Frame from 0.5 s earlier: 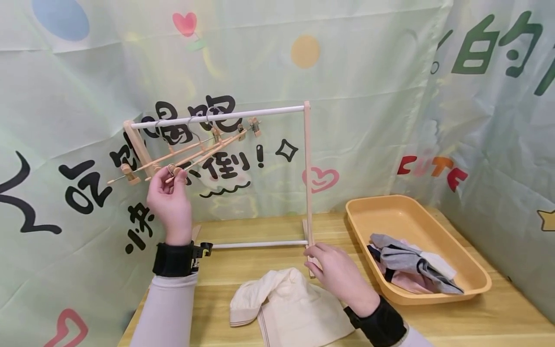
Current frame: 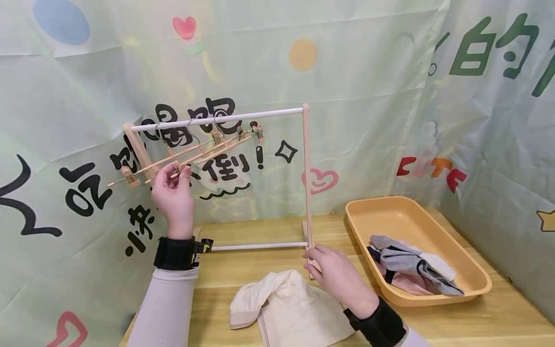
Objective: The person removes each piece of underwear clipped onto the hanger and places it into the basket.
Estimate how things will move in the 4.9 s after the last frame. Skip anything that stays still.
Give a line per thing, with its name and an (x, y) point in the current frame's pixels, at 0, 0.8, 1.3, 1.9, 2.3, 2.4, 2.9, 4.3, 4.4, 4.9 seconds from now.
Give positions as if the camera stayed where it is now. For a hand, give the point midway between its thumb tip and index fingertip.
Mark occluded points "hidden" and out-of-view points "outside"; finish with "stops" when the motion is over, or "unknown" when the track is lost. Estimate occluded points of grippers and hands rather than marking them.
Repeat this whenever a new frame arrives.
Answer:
cream underwear: (289, 307) (289, 307) (289, 307) (289, 307) (289, 307) (289, 307) (289, 307) (289, 315) (290, 316) (303, 305)
left hand: (187, 165) (194, 168) (186, 177) (224, 215) (259, 232) (268, 237) (286, 260) (281, 262) (281, 262) (277, 260)
right hand: (308, 265) (308, 265) (308, 267) (308, 267) (306, 269) (306, 269) (300, 283) (290, 312) (290, 312) (307, 291)

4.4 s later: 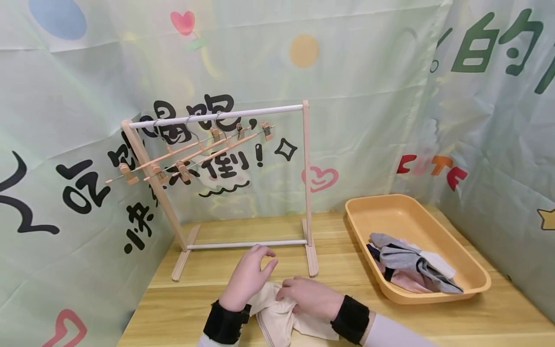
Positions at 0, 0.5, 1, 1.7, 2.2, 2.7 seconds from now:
cream underwear: (290, 313) (303, 303) (345, 258) (408, 235) (409, 259) hidden
right hand: (290, 309) (306, 289) (355, 245) (417, 220) (420, 249) unknown

